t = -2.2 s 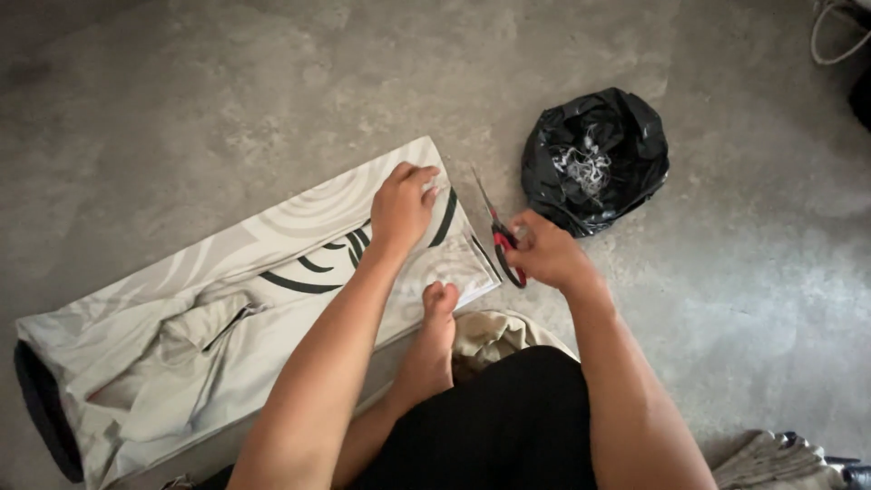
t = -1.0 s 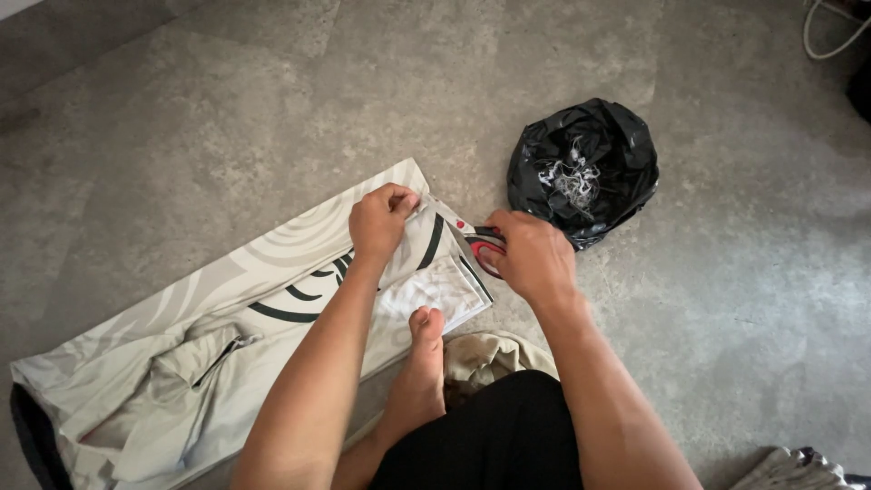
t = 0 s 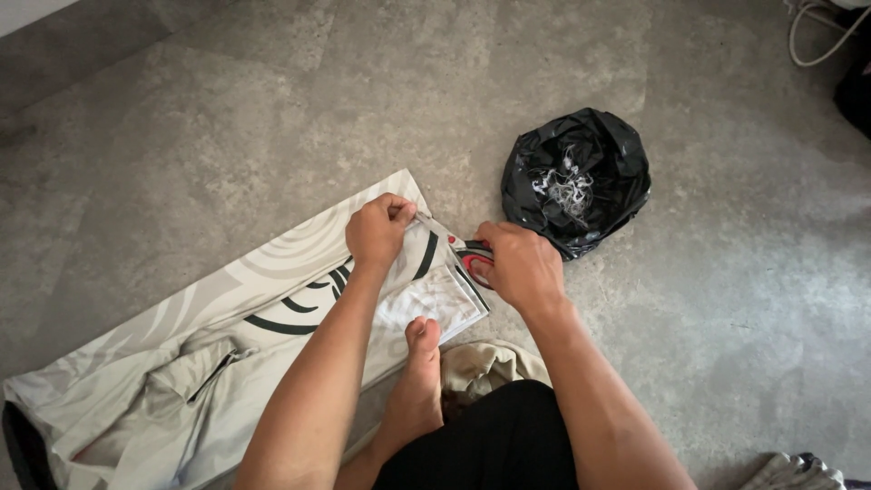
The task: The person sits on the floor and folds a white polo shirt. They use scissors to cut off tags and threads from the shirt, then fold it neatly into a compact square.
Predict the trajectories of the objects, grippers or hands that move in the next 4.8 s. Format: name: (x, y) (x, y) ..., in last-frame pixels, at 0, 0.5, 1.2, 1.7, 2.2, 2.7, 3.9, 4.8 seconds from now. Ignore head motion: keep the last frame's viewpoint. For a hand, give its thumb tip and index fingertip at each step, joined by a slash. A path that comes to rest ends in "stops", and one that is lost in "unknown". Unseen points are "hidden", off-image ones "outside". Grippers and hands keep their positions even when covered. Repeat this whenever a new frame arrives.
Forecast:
white patterned polo shirt: (252, 343) (245, 356) (245, 356) (245, 356) (245, 356) (245, 356) (257, 352) (245, 368)
red and black scissors: (459, 245) (466, 231) (430, 248) (516, 282) (570, 270) (380, 290) (232, 355) (235, 324)
left hand: (411, 209)/(408, 210) (411, 209)/(409, 210) (319, 306)/(322, 305) (521, 229)/(520, 230) (543, 201)/(558, 164) (314, 316)/(312, 307) (207, 361)/(207, 359) (209, 375)/(202, 357)
right hand: (476, 272)/(478, 244) (478, 257)/(486, 235) (439, 275)/(450, 254) (528, 275)/(487, 266) (592, 267)/(543, 253) (360, 299)/(351, 290) (241, 379)/(237, 355) (212, 363)/(227, 337)

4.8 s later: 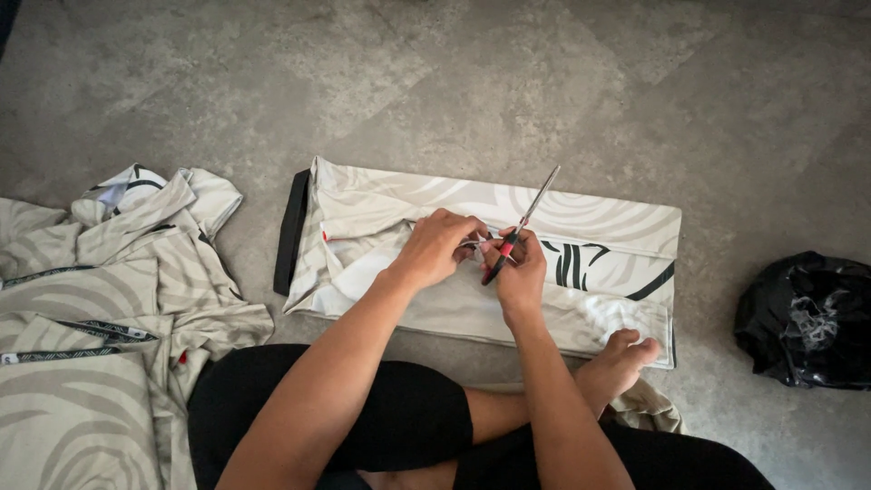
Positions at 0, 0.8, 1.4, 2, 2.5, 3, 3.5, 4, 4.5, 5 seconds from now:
red and black scissors: (517, 231) (525, 230) (506, 289) (476, 315) (479, 309) (479, 303) (481, 300) (526, 305) (837, 385) outside
left hand: (469, 253)/(479, 237) (481, 245)/(476, 241) (465, 230)/(467, 227) (463, 229)/(465, 226) (463, 228)/(465, 227) (463, 230)/(465, 229) (461, 227)/(463, 227) (460, 225)/(460, 227) (580, 276)/(575, 283) (840, 341)/(834, 334)
right hand: (482, 246)/(501, 236) (484, 245)/(503, 236) (487, 296)/(500, 293) (467, 308)/(447, 329) (478, 296)/(443, 317) (478, 291)/(442, 311) (482, 289)/(447, 312) (537, 288)/(487, 291) (678, 295)/(649, 283) outside/(847, 399)

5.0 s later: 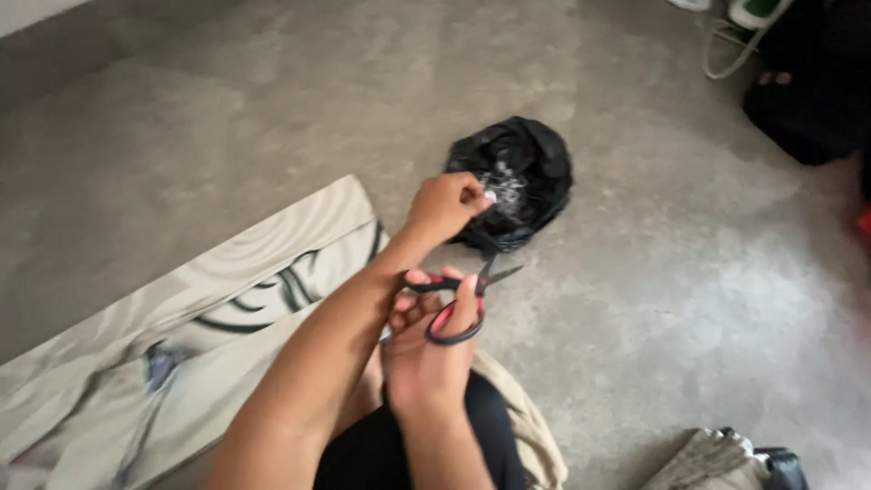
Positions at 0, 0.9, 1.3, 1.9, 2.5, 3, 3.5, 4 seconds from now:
white patterned polo shirt: (191, 347) (191, 347) (191, 347) (204, 346) (224, 334) (217, 342) (225, 338) (248, 327)
red and black scissors: (465, 293) (342, 273) (415, 262) (368, 305) stops
left hand: (486, 202)/(479, 201) (200, 370)/(211, 336) outside/(52, 445) outside (53, 432)/(55, 400) (4, 449)/(14, 412) (29, 444)/(29, 413) (25, 440)/(28, 414)
right hand: (471, 278)/(446, 273) (342, 285)/(346, 276) (416, 263)/(435, 261) (272, 309)/(265, 276) (187, 365)/(176, 366) (295, 274)/(296, 279) (271, 333)/(289, 284) (347, 250)/(349, 237)

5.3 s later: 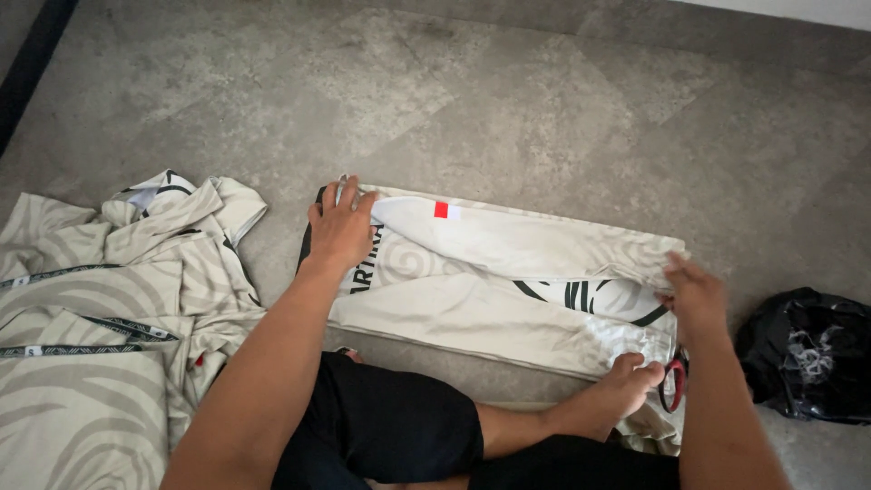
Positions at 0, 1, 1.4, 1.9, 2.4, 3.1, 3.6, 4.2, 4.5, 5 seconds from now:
white patterned polo shirt: (497, 283) (501, 278) (493, 283) (481, 279) (464, 273) (460, 276) (460, 278) (458, 274) (457, 272) (427, 261)
left hand: (367, 228)/(371, 198) (355, 193)/(351, 194) (354, 186)/(350, 189) (445, 235)/(423, 189) (421, 235)/(396, 186) (400, 236)/(384, 233) (401, 237)/(386, 232) (442, 250)/(435, 200) (443, 252)/(428, 203) (413, 239)/(397, 196)
right hand: (666, 271)/(669, 254) (663, 271)/(671, 259) (662, 268)/(674, 258) (600, 274)/(618, 242) (588, 281)/(615, 252) (641, 272)/(650, 271) (644, 287)/(647, 291) (552, 282)/(570, 244) (555, 271)/(567, 241) (605, 305)/(608, 291)

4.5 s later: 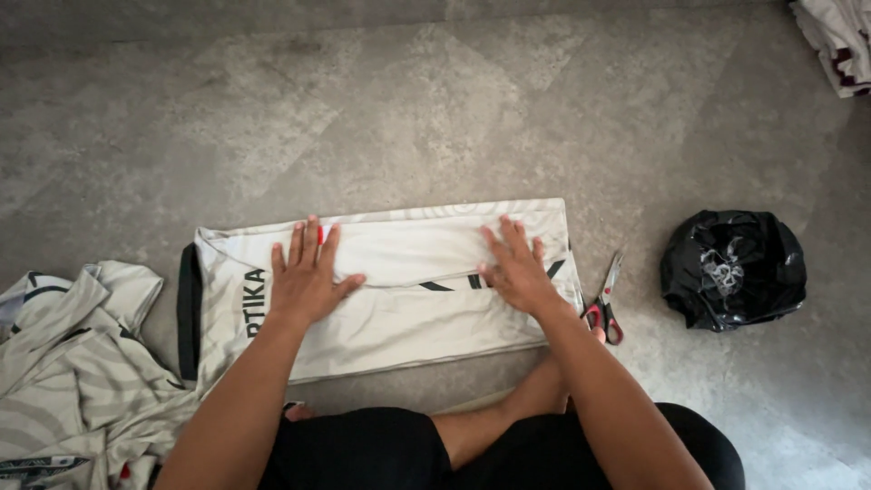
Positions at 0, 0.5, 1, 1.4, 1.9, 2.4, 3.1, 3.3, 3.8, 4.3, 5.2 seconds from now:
white patterned polo shirt: (386, 290) (356, 287) (356, 287) (363, 287) (359, 291) (368, 285) (350, 289) (348, 290) (352, 289) (349, 290) (401, 272)
left hand: (363, 277)/(335, 229) (330, 271)/(302, 231) (380, 293)/(359, 240) (382, 298)/(362, 244) (493, 254)/(507, 224) (527, 218)/(534, 217) (465, 234)/(481, 222) (460, 232)/(475, 210) (511, 239)/(532, 221) (494, 239)/(496, 237) (518, 212)/(519, 214)
right hand: (479, 263)/(484, 229) (537, 279)/(537, 264) (539, 273)/(561, 261) (563, 295)/(583, 298) (545, 289)/(557, 284) (549, 283)/(550, 278) (505, 304)/(512, 287) (495, 308)/(500, 288) (518, 293)/(528, 285) (523, 301)/(523, 294) (529, 287)/(534, 275)

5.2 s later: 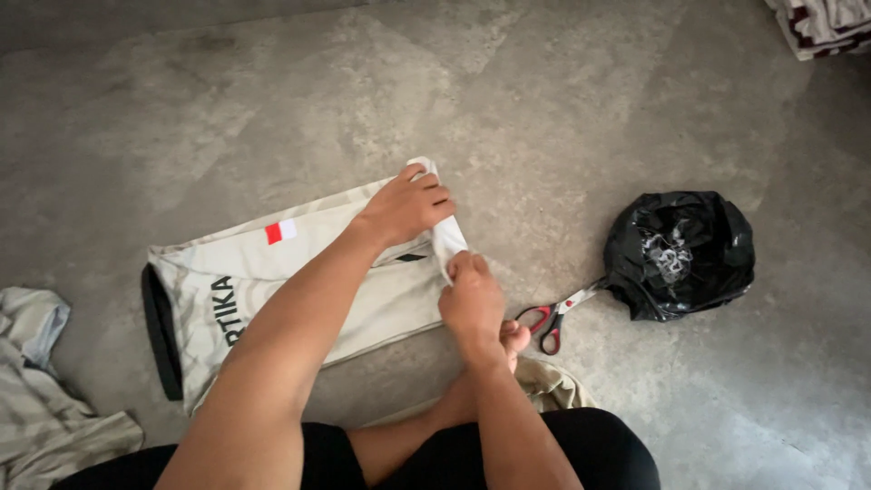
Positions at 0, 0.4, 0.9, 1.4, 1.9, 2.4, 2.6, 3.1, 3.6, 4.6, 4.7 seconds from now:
white patterned polo shirt: (310, 283) (299, 284) (299, 287) (289, 288) (318, 279) (319, 274) (316, 278) (322, 274) (308, 278) (286, 285) (285, 287)
left hand: (439, 210)/(438, 212) (358, 238)/(359, 243) (331, 217)/(309, 208) (305, 220)/(293, 208) (321, 221)/(309, 208) (294, 225)/(289, 206) (292, 230)/(286, 214) (292, 216)/(277, 224) (256, 225)/(253, 232) (210, 244)/(198, 243) (198, 251)/(190, 243)
right hand: (451, 289)/(455, 276) (379, 324)/(380, 307) (368, 320)/(364, 308) (321, 331)/(314, 317) (348, 325)/(342, 299) (321, 335)/(307, 319) (328, 329)/(319, 315) (297, 339)/(292, 325) (275, 347)/(255, 342) (232, 383)/(223, 380) (243, 391)/(234, 387)

